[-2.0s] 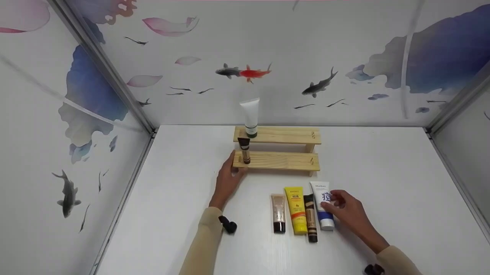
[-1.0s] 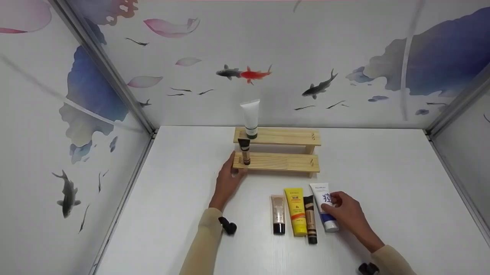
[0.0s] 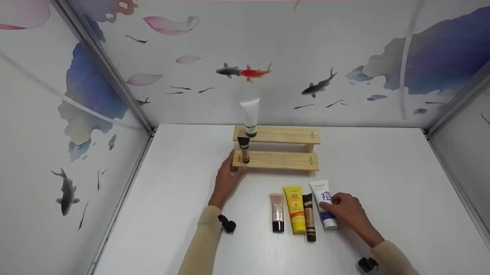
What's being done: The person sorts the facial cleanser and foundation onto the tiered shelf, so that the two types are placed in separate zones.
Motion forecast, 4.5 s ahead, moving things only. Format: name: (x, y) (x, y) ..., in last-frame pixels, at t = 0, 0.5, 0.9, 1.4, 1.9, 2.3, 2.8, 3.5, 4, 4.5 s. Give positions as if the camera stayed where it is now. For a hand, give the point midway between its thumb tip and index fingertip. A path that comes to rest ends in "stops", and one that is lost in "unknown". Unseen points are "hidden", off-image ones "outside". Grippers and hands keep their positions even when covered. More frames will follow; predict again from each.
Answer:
white and blue cleanser tube: (324, 205) (335, 202) (345, 188) (346, 171) (336, 157) (323, 147) (310, 138) (299, 132) (294, 129) (288, 127)
right hand: (327, 203) (339, 199) (348, 188) (348, 172) (338, 159) (326, 149) (313, 140) (302, 133) (297, 132) (291, 130)

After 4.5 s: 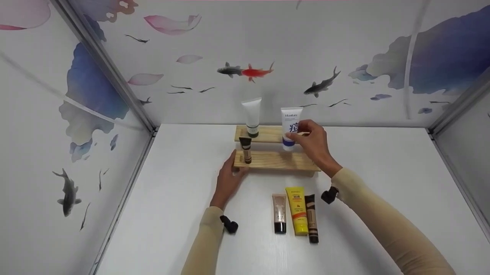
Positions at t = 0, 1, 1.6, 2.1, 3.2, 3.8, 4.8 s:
white and blue cleanser tube: (290, 128) (282, 122) (277, 120) stops
right hand: (294, 130) (284, 123) (280, 123) (281, 125) (301, 153) (311, 174) (314, 198)

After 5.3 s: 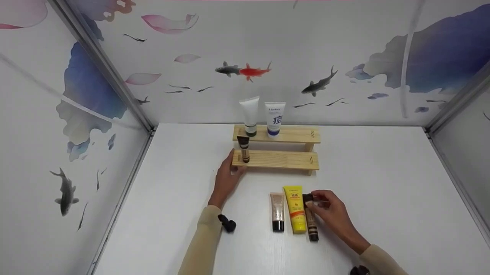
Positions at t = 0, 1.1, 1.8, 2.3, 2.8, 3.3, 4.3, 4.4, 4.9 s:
slim black and tan foundation tube: (311, 217) (310, 217) (309, 217) (310, 217) (316, 209) (321, 199) (326, 185) (326, 184) (326, 176)
right hand: (312, 198) (312, 204) (310, 207) (309, 209) (316, 201) (325, 192) (329, 180) (329, 179) (330, 172)

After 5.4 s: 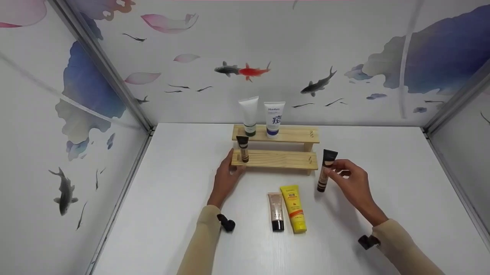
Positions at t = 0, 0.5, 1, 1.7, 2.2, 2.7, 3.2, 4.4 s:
slim black and tan foundation tube: (325, 170) (322, 166) (315, 161) (305, 157) (296, 154) (289, 152) (280, 152) (268, 145)
right hand: (330, 167) (326, 163) (319, 159) (308, 154) (300, 151) (293, 151) (284, 150) (272, 143)

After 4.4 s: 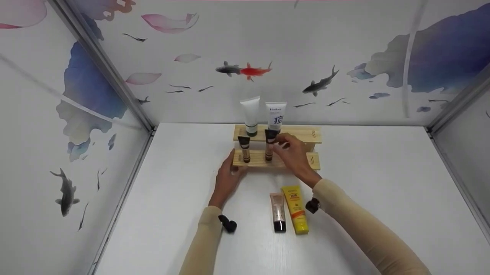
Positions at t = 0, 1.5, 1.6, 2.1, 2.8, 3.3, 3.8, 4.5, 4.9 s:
right hand: (274, 144) (267, 148) (267, 148) (268, 149) (280, 158) (297, 164) (306, 177) (307, 195) (305, 201)

